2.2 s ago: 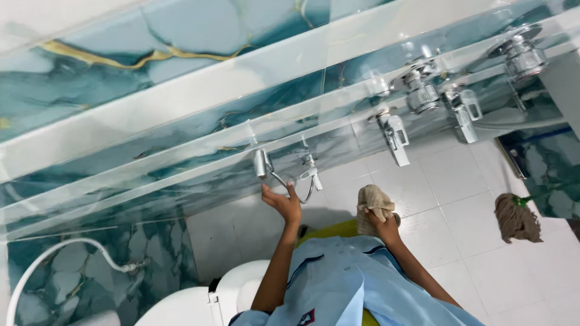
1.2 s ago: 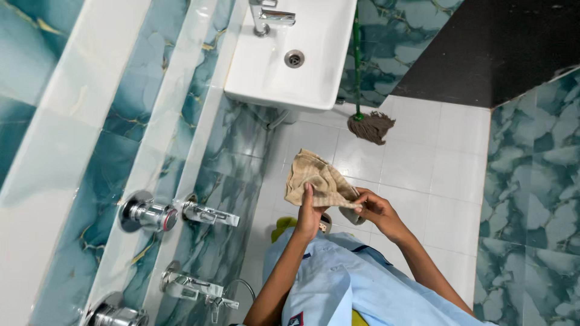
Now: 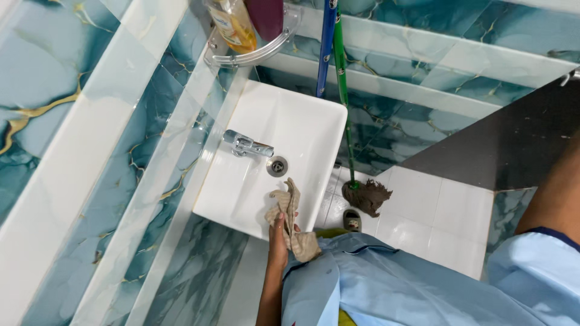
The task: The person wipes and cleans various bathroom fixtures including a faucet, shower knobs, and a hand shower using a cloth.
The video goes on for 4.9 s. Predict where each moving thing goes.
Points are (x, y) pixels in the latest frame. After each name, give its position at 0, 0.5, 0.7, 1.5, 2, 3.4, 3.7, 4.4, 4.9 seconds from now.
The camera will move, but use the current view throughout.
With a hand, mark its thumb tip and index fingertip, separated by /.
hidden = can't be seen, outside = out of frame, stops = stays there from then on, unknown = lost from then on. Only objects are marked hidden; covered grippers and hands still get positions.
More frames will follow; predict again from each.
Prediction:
beige cleaning cloth: (292, 220) (311, 175) (315, 170) (299, 180) (298, 185) (260, 192) (236, 159) (258, 121) (287, 121)
dark brown door: (503, 145) (497, 151) (495, 153) (486, 163) (489, 177) (422, 143) (422, 143) hidden hidden
left hand: (282, 214)/(293, 211) (309, 173)/(306, 168) (312, 170)/(313, 166) (296, 181)/(296, 177) (294, 179)/(295, 177) (222, 199)/(211, 193) (228, 182)/(183, 190) (256, 115)/(252, 115) (276, 121)/(269, 120)

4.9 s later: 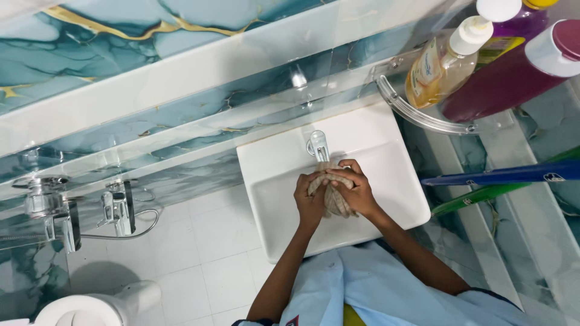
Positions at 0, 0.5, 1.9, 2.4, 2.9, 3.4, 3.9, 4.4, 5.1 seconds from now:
beige cleaning cloth: (332, 187) (337, 189) (335, 203) (322, 182) (322, 136) (317, 190) (311, 182) (340, 165) (310, 175)
left hand: (324, 178)/(321, 171) (325, 176)/(321, 165) (323, 187)/(318, 180) (317, 171)/(311, 161) (286, 164)/(277, 144) (317, 221)/(310, 211) (309, 234)/(308, 231) (319, 194)/(315, 192) (312, 225)/(312, 228)
right hand: (331, 179)/(327, 168) (336, 164)/(332, 161) (334, 183)/(332, 177) (329, 163)/(327, 158) (352, 143)/(347, 138) (338, 149)/(330, 140) (346, 159)/(339, 152) (359, 195)/(354, 185) (345, 167)/(340, 158)

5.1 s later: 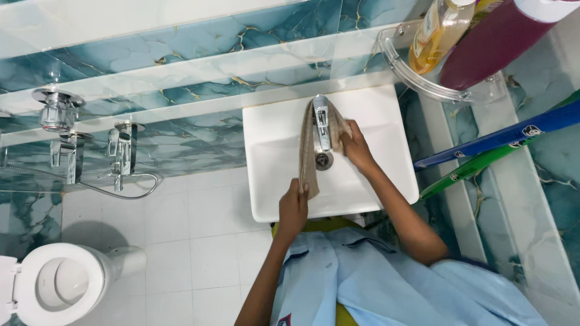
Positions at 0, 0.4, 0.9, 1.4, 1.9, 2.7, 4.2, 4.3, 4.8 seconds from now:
beige cleaning cloth: (308, 140) (340, 152) (305, 133) (309, 165) (347, 141) (316, 165) (335, 151) (338, 159) (336, 140)
left hand: (306, 186)/(305, 190) (312, 137)/(308, 140) (301, 174)/(300, 179) (306, 213)/(305, 213) (315, 161)/(313, 162) (318, 216)/(314, 212) (309, 160)/(306, 153) (310, 145)/(307, 139) (318, 179)/(312, 172)
right hand: (343, 137)/(338, 129) (356, 190)/(352, 180) (346, 152)/(343, 139) (339, 129)/(334, 121) (359, 172)/(357, 163) (341, 127)/(337, 119) (349, 188)/(348, 181) (353, 201)/(353, 193) (348, 174)/(346, 164)

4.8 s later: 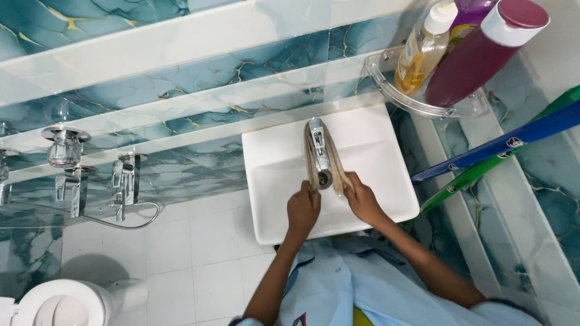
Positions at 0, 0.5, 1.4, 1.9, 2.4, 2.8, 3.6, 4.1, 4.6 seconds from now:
beige cleaning cloth: (332, 152) (313, 172) (334, 159) (309, 169) (316, 160) (335, 167) (368, 161) (401, 193) (334, 162)
left hand: (316, 191)/(310, 185) (313, 230)/(313, 225) (304, 173)/(305, 171) (307, 227)/(309, 230) (317, 216)/(315, 214) (312, 168)/(311, 166) (310, 169)/(301, 147) (371, 231)/(380, 203) (327, 156)/(318, 135)
right hand: (346, 185)/(343, 175) (335, 138)/(333, 130) (348, 200)/(347, 194) (340, 143)/(339, 137) (347, 153)/(345, 146) (345, 208)/(345, 202) (406, 207)/(397, 201) (446, 169)/(431, 171) (333, 151)/(328, 134)

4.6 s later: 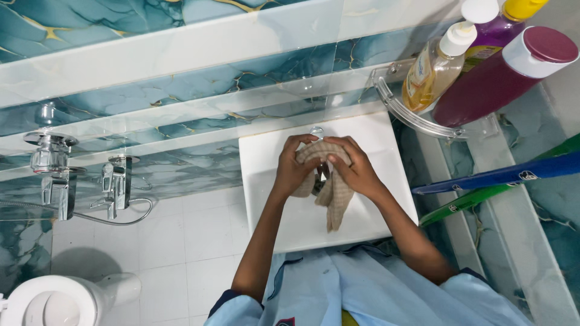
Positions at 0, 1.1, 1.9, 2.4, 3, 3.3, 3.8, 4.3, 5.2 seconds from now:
beige cleaning cloth: (330, 170) (310, 137) (314, 164) (323, 185) (316, 173) (329, 178) (330, 155) (317, 156) (326, 188)
left hand: (323, 164)/(314, 142) (310, 138)/(306, 133) (314, 169)/(310, 167) (319, 178)/(315, 178) (315, 167)/(312, 166) (314, 163)/(309, 162) (325, 158)/(314, 143) (316, 149)/(313, 141) (321, 179)/(320, 172)
right hand: (328, 160)/(324, 142) (318, 126)/(314, 121) (326, 159)/(329, 153) (329, 171)/(333, 166) (326, 160)/(328, 155) (328, 154)/(329, 150) (334, 144)/(332, 135) (322, 140)/(320, 130) (329, 174)/(327, 163)

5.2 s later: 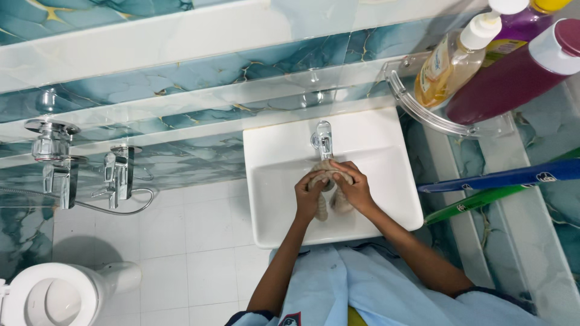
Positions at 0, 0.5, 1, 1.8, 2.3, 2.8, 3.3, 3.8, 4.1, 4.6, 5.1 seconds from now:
beige cleaning cloth: (329, 181) (337, 173) (320, 162) (325, 169) (323, 127) (322, 140) (333, 115) (314, 163) (347, 174) (342, 143) (317, 144)
left hand: (324, 172)/(324, 165) (324, 160)/(321, 151) (319, 149)/(317, 143) (326, 156)/(322, 148) (320, 133)/(314, 125) (321, 150)/(317, 138) (306, 133)/(305, 118) (315, 210)/(314, 187) (313, 153)/(311, 127) (311, 173)/(307, 144) (302, 212)/(309, 183)
right hand: (333, 167)/(331, 156) (334, 148)/(332, 142) (330, 144)/(328, 139) (334, 147)/(333, 141) (330, 125)/(326, 113) (331, 140)/(329, 128) (347, 132)/(350, 119) (340, 139)/(333, 126) (361, 198)/(353, 184) (365, 184)/(357, 165) (348, 135)/(338, 124)

